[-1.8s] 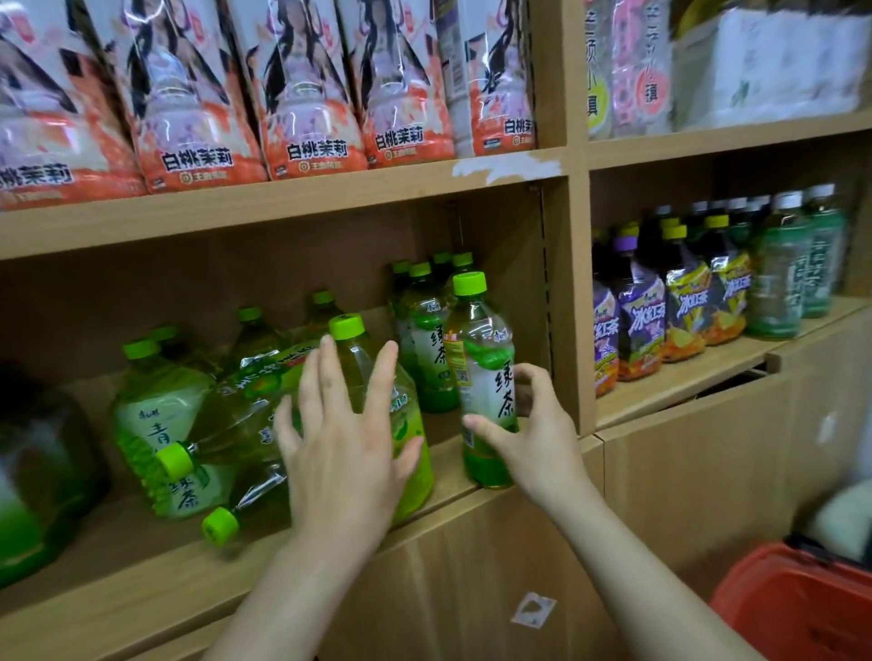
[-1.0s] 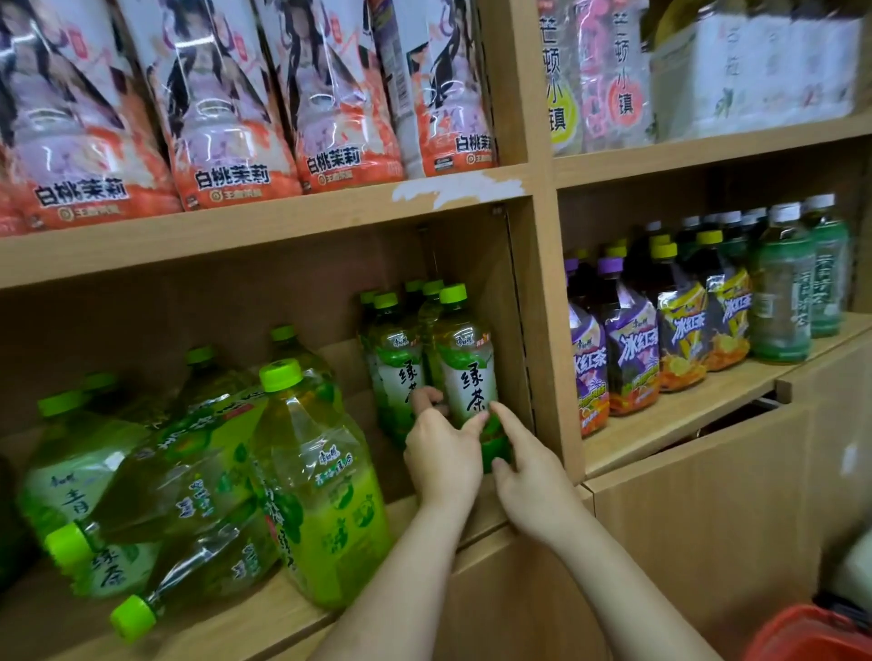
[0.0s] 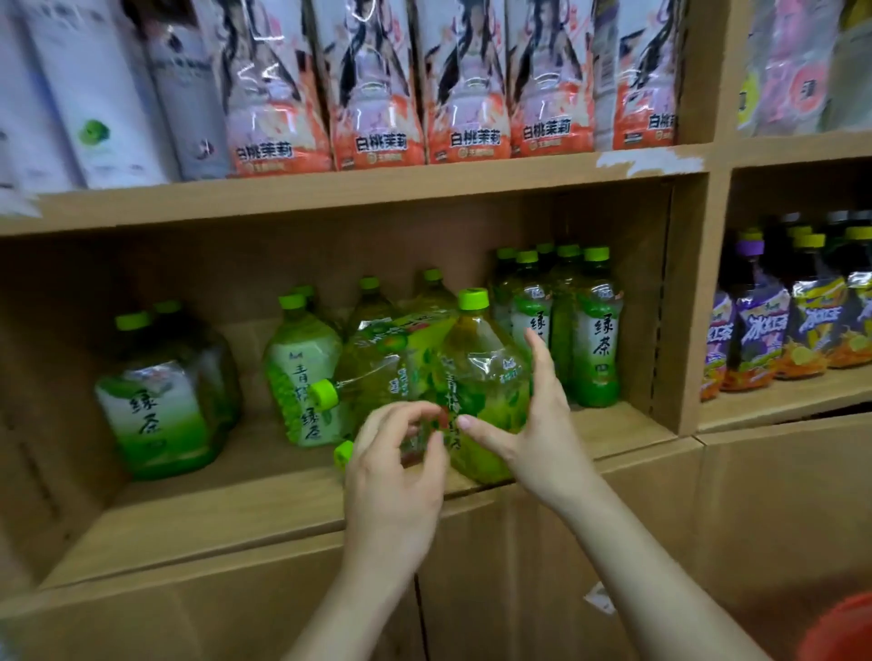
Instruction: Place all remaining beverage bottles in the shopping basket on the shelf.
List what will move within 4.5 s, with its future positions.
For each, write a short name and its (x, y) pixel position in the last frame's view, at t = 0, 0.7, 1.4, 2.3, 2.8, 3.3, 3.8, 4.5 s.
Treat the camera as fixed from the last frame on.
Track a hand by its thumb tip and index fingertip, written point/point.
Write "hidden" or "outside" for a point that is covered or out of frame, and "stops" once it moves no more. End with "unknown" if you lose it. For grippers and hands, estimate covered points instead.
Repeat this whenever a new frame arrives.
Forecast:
large green plum tea bottle: (484, 388) (526, 376) stops
large green plum tea bottle: (384, 365) (393, 359) (396, 422) (449, 406) (426, 406) (399, 379) (378, 362) (376, 353)
large green plum tea bottle: (375, 439) (375, 439) (375, 439) (268, 455) (259, 447) (289, 406) stops
left hand: (438, 433)/(442, 408) (345, 359)/(341, 377) (309, 347)/(320, 357) (285, 337)/(285, 344) (298, 425)/(217, 328) (295, 417)/(245, 371) (299, 413)/(260, 387) (397, 437)/(413, 380)
right hand: (452, 419)/(524, 324) (494, 401)/(531, 303) (362, 480)/(411, 371) (395, 441)/(502, 368) (395, 445)/(473, 370) (369, 404)/(445, 349) (368, 387)/(417, 344) (507, 403)/(575, 348)

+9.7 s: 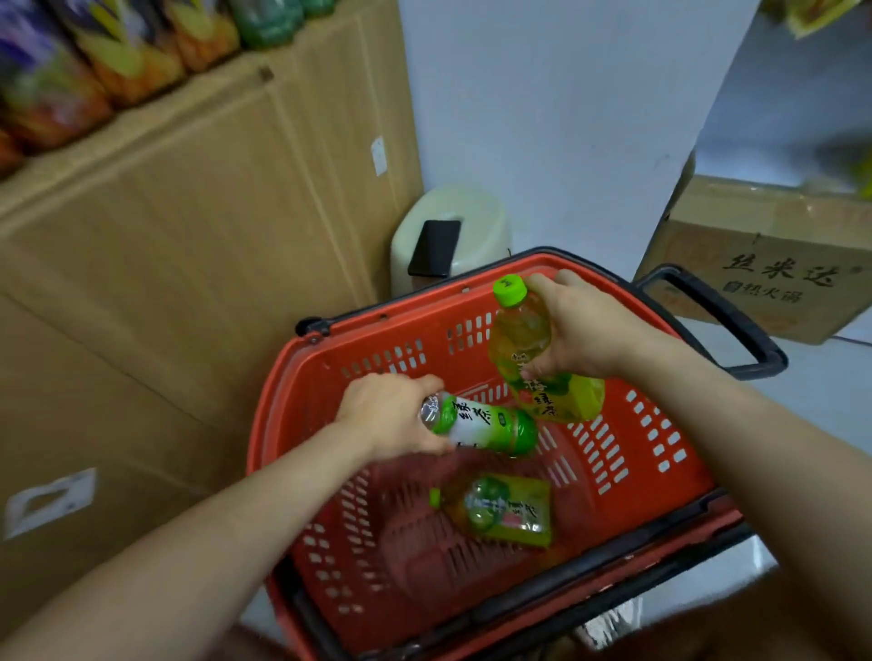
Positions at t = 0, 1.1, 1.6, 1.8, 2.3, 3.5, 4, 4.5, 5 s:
large green plum tea bottle: (541, 354) hidden hidden hidden outside hidden hidden hidden hidden
slim green tea bottle: (470, 423) outside outside outside outside outside stops

